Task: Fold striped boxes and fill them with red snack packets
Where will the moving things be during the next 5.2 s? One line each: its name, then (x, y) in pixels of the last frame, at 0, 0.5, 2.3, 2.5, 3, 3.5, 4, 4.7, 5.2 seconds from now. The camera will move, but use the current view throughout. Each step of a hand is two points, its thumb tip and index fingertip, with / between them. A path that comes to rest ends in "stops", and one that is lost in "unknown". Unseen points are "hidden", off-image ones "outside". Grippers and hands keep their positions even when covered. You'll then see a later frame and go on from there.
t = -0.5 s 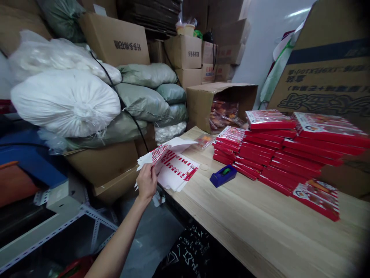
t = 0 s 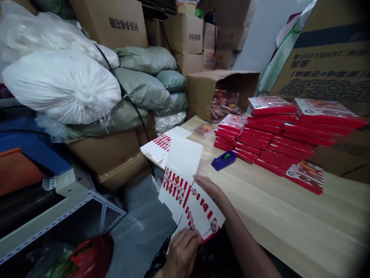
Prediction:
foldable striped box with white flaps: (186, 193) (200, 170) (184, 186) (187, 198) (196, 232) (226, 260) outside (232, 269) (227, 256)
left hand: (196, 243)/(205, 240) (189, 167)/(190, 152) (154, 178)/(159, 170) unknown
right hand: (191, 177)/(190, 177) (196, 155)/(192, 151) outside/(213, 248) outside (254, 277)/(258, 244) unknown

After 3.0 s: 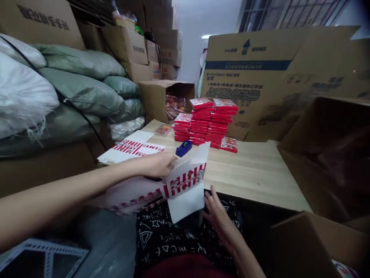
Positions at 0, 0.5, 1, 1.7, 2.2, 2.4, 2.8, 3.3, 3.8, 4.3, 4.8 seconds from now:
foldable striped box with white flaps: (171, 185) (194, 201) (211, 207) (199, 206) (195, 202) (195, 203) (199, 198) (195, 209) (198, 218) (207, 215) (199, 216)
left hand: (172, 171)/(173, 176) (194, 176)/(197, 178) (185, 164)/(183, 167) (191, 171)/(192, 171) (193, 172)/(193, 171) (190, 173)/(193, 174) (195, 175)/(200, 178) (186, 173)/(188, 166) (185, 208)/(173, 183) (181, 195)/(182, 181) (185, 193)/(180, 180)

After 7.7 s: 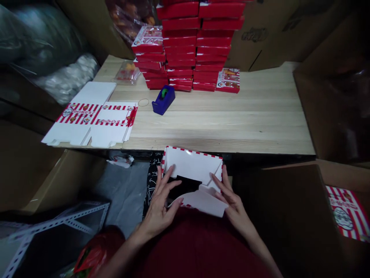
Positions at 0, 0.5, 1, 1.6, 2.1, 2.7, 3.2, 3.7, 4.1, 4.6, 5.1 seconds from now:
foldable striped box with white flaps: (193, 181) (194, 193) (193, 191) (194, 191) (194, 190) (192, 184) (191, 182) (192, 184) (191, 183) (217, 210) (215, 103)
left hand: (179, 198)/(181, 184) (170, 188)/(154, 163) unknown
right hand: (215, 195)/(212, 175) (225, 237)/(211, 190) (199, 192)/(193, 176) (211, 217)/(203, 194) (208, 224)/(207, 198) (202, 188)/(217, 171) (200, 181)/(209, 169) (197, 181)/(207, 172) (208, 181)/(211, 171) (255, 198)/(242, 181) (254, 135)/(244, 130)

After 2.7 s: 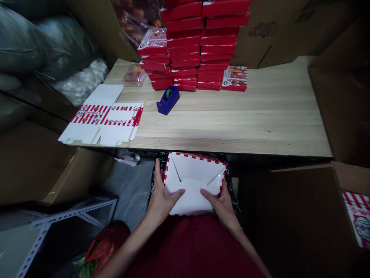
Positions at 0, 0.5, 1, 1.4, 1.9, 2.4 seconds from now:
foldable striped box with white flaps: (194, 184) (192, 181) (193, 183) (192, 182) (215, 210) (216, 102)
left hand: (182, 188)/(156, 160) (179, 179)/(160, 151) (175, 179)/(165, 152) (173, 173)/(154, 153) (177, 253)/(159, 182) (267, 181)/(269, 164)
right hand: (203, 188)/(220, 171) (201, 180)/(212, 169) (199, 181)/(210, 172) (209, 181)/(213, 171) (256, 200)/(244, 182) (259, 134)/(248, 129)

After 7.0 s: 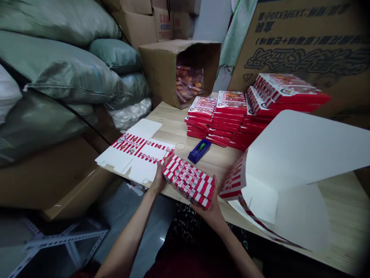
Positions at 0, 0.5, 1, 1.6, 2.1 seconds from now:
stack of red snack packets: (188, 180) (192, 180) (188, 175) (187, 187) (272, 146)
left hand: (159, 161)/(173, 155) (188, 202)/(202, 165) (190, 189)/(201, 163) (195, 189)/(200, 170) (265, 165)/(260, 129)

